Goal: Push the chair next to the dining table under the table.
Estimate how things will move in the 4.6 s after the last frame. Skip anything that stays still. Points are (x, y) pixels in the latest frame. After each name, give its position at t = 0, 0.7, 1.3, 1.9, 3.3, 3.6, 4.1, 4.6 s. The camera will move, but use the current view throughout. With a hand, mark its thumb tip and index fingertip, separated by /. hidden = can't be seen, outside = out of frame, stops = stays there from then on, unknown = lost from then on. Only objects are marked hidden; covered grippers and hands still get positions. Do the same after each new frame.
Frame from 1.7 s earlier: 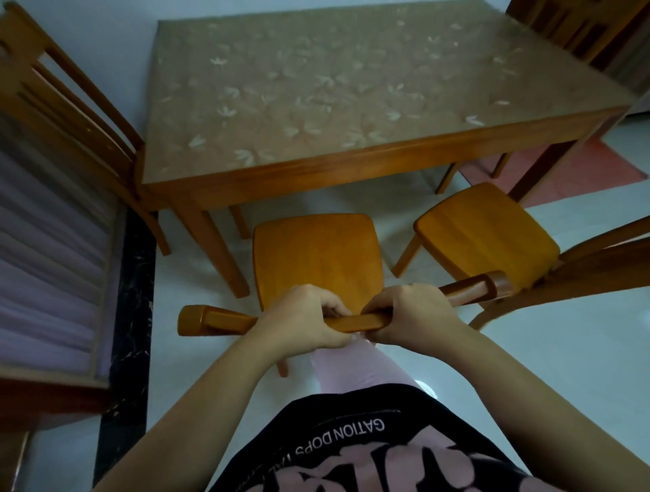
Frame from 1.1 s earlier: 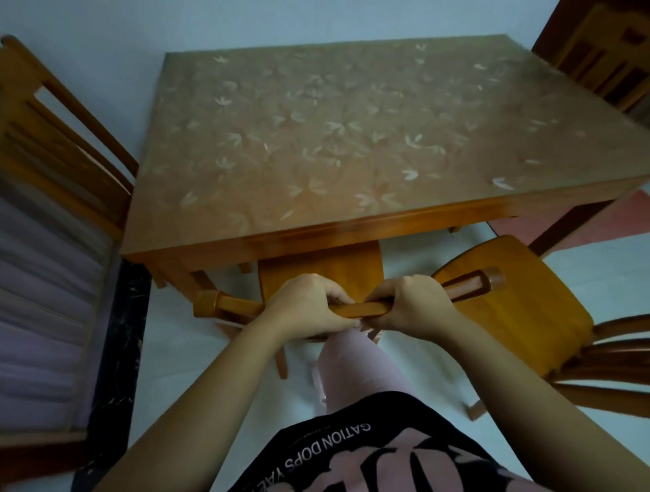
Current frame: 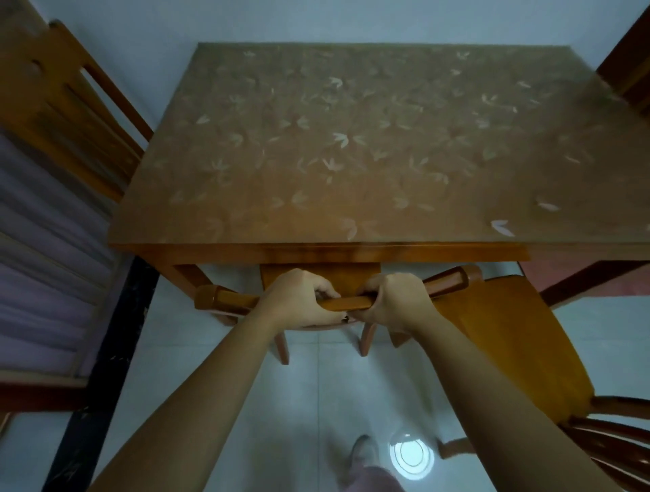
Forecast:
wooden dining chair: (335, 299) (332, 296) (328, 292) (338, 285) (329, 299) (328, 300) (328, 300) (316, 296)
left hand: (351, 315)/(346, 305) (355, 284)/(335, 280) (332, 279)/(316, 270) (350, 266)/(333, 261) (333, 295)/(315, 286) (329, 295)/(312, 284) (330, 294)/(312, 285) (347, 323)/(345, 301)
right hand: (345, 307)/(363, 304) (357, 287)/(364, 276) (338, 279)/(346, 273) (353, 269)/(361, 262) (335, 296)/(347, 288) (332, 296)/(345, 290) (332, 296)/(346, 287) (385, 322)/(391, 297)

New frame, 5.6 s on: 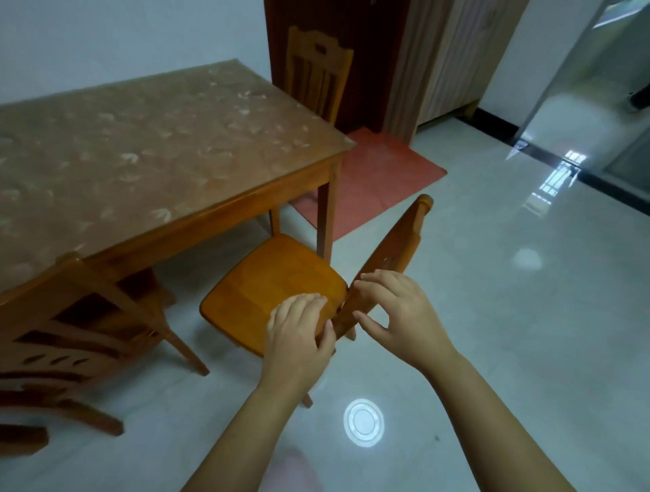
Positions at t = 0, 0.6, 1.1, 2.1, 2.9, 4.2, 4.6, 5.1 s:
wooden dining chair: (325, 294) (325, 294) (312, 307) (265, 286) (231, 270) (244, 272) stops
left hand: (333, 325)/(327, 308) (386, 281)/(369, 262) (398, 279)/(376, 292) (279, 229)/(265, 239) (202, 200)/(193, 211) (200, 213)/(194, 215) (198, 217)/(191, 217) (194, 216)/(188, 218)
right hand: (356, 312)/(357, 287) (394, 268)/(387, 257) (398, 271)/(391, 265) (289, 223)/(298, 220) (218, 199)/(234, 196) (222, 210)/(231, 204) (220, 213)/(232, 208) (221, 219)/(233, 211)

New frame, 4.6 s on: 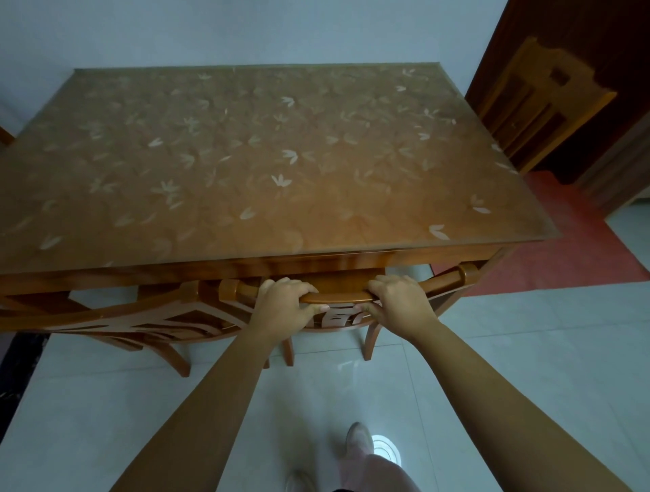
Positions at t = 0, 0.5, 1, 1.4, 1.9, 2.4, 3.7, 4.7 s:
wooden dining chair: (339, 306) (336, 306) (337, 304) (341, 309) (480, 171) stops
left hand: (327, 295)/(320, 285) (323, 293)/(316, 286) (325, 294)/(317, 284) (317, 301)/(307, 276) (405, 322)/(412, 304) outside/(637, 268) outside (576, 53)/(559, 60)
right hand: (353, 300)/(368, 295) (351, 305)/(369, 299) (352, 302)/(366, 292) (364, 310)/(365, 285) (472, 316)/(469, 299) outside outside (578, 54)/(559, 56)

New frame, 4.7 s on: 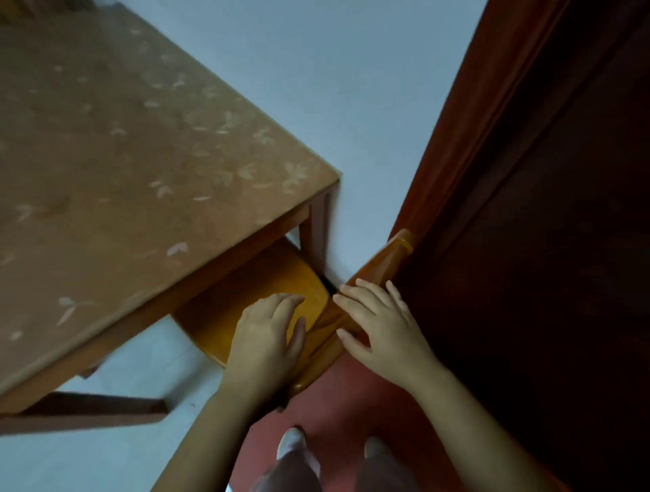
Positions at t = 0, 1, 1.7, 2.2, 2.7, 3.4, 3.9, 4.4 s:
wooden dining chair: (310, 320) (295, 319) (262, 286) (252, 278) (253, 278) (257, 284) (257, 281) (249, 291)
left hand: (303, 318)/(300, 302) (295, 337)/(282, 332) (236, 283)/(224, 286) (225, 266)/(214, 271) (222, 264)/(211, 268) (225, 271)/(216, 269) (229, 264)/(216, 268) (220, 313)/(206, 302)
right hand: (339, 328)/(334, 298) (339, 301)/(338, 285) (283, 258)/(286, 243) (270, 244)/(274, 231) (268, 242)/(273, 229) (271, 243)/(275, 231) (270, 241)/(273, 226) (261, 282)/(246, 256)

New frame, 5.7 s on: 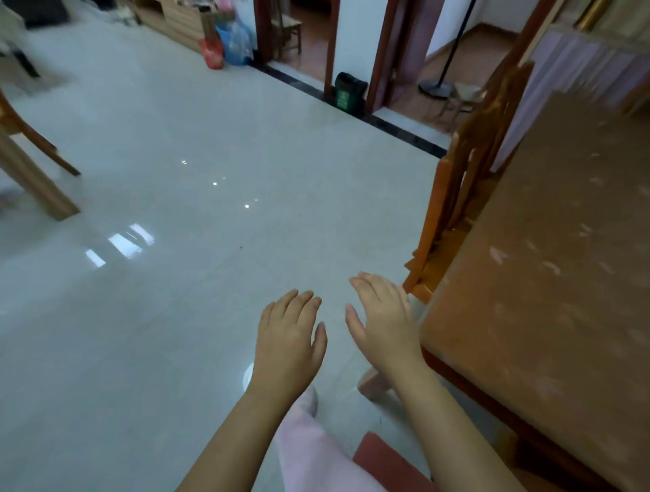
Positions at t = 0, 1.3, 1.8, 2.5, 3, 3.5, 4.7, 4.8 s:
wooden dining chair: (638, 96) (638, 96) (638, 96) (638, 96) (638, 96) (638, 96) outside outside
left hand: (321, 321)/(318, 305) (347, 44)/(350, 45) (415, 27)/(417, 30) (470, 16)/(473, 16) (540, 15)/(543, 20) (592, 28)/(595, 34) outside outside
right hand: (350, 305)/(354, 282) (360, 49)/(366, 53) (417, 42)/(426, 37) (478, 19)/(484, 23) (546, 20)/(552, 27) (595, 40)/(606, 39) outside outside

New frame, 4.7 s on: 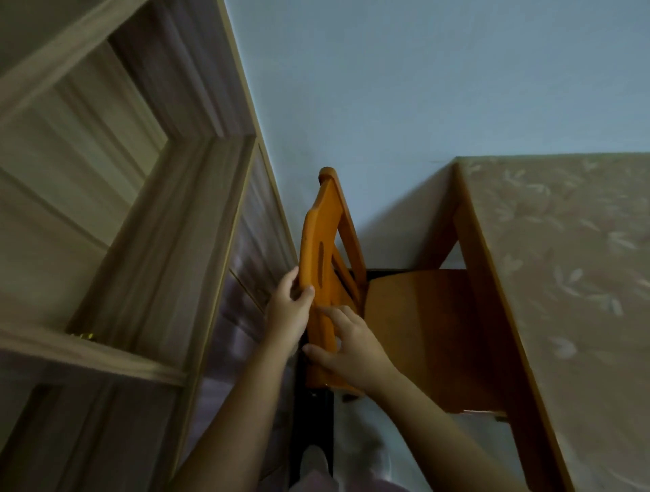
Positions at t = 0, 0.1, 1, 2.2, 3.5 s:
wooden dining chair: (355, 304) (355, 302) (374, 281) (408, 262) (417, 255)
left hand: (314, 281)/(301, 262) (317, 281)/(303, 262) (342, 243)/(332, 226) (403, 240)/(390, 224) (414, 238)/(397, 218)
right hand: (303, 344)/(315, 297) (300, 345)/(313, 296) (331, 303)/(343, 250) (406, 301)/(405, 249) (416, 288)/(420, 253)

